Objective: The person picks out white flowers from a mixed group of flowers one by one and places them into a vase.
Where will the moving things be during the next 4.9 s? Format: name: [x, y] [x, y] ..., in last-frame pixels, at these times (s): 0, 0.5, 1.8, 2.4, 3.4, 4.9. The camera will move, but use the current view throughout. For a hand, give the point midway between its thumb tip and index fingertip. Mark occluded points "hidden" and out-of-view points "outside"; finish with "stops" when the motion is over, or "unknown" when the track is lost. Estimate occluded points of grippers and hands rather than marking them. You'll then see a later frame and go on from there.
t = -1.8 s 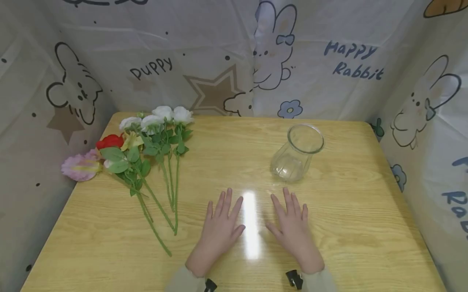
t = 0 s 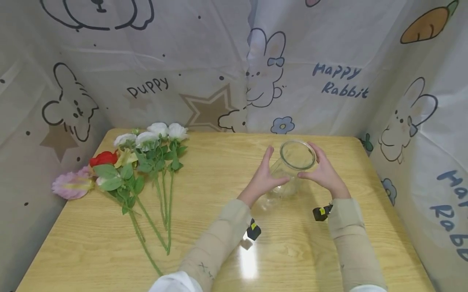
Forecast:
clear glass vase: [289, 170] [289, 171] [285, 173] [269, 175] [255, 177] [257, 176]
left hand: [273, 160] [279, 161] [280, 166] [264, 167] [251, 169] unknown
right hand: [295, 158] [290, 158] [286, 161] [269, 162] [257, 164] [257, 166]

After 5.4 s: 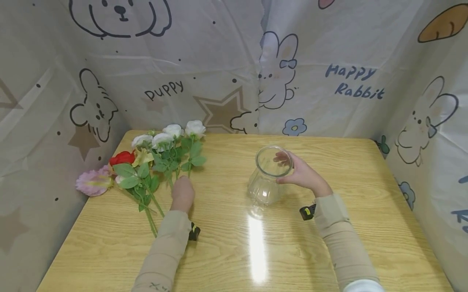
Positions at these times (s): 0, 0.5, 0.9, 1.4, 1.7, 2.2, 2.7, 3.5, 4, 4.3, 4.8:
single white rose: hidden hidden [206, 100] [225, 66] [231, 58] [239, 64] [272, 89] [265, 114] [259, 121] [253, 123] [253, 123]

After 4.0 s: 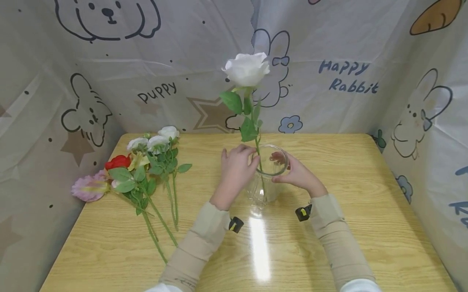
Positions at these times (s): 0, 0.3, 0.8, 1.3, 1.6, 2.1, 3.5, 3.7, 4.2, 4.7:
white flower stem with two blooms and a bud: [164, 169] [164, 169] [164, 169] [164, 169] [164, 169] [163, 168] [167, 157] [169, 161] [171, 168] [151, 136]
left hand: [252, 153] [243, 154] [217, 152] [190, 159] [176, 171] [167, 191] [165, 172] [162, 177] [164, 194] [156, 163]

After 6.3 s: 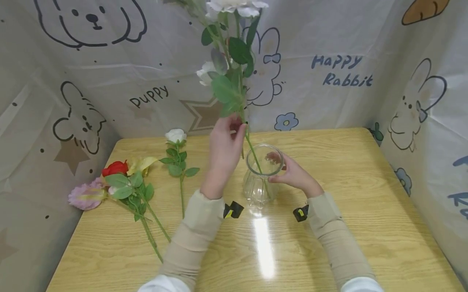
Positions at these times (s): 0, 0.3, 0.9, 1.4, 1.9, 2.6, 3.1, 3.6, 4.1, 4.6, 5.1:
white flower stem with two blooms and a bud: [238, 77] [252, 86] [255, 98] [258, 119] [272, 139] stops
single white rose: [181, 173] [181, 173] [181, 173] [181, 173] [181, 173] [181, 173] [181, 173] [181, 173] [180, 173] [178, 175] [172, 161]
left hand: [238, 124] [246, 126] [257, 139] [255, 155] [242, 160] [209, 162] [189, 170] [180, 183] [177, 188] [177, 193] [176, 182]

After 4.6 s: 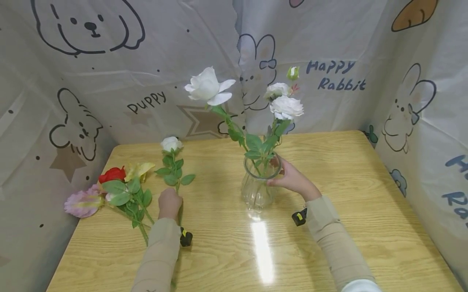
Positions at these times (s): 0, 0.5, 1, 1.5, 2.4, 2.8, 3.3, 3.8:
single white rose: [177, 179] [171, 165] [159, 132] [169, 105] [245, 78] [263, 87] [273, 109] [258, 136]
left hand: [175, 198] [174, 187] [166, 159] [177, 141] [239, 125] [254, 132] [259, 146] [252, 153]

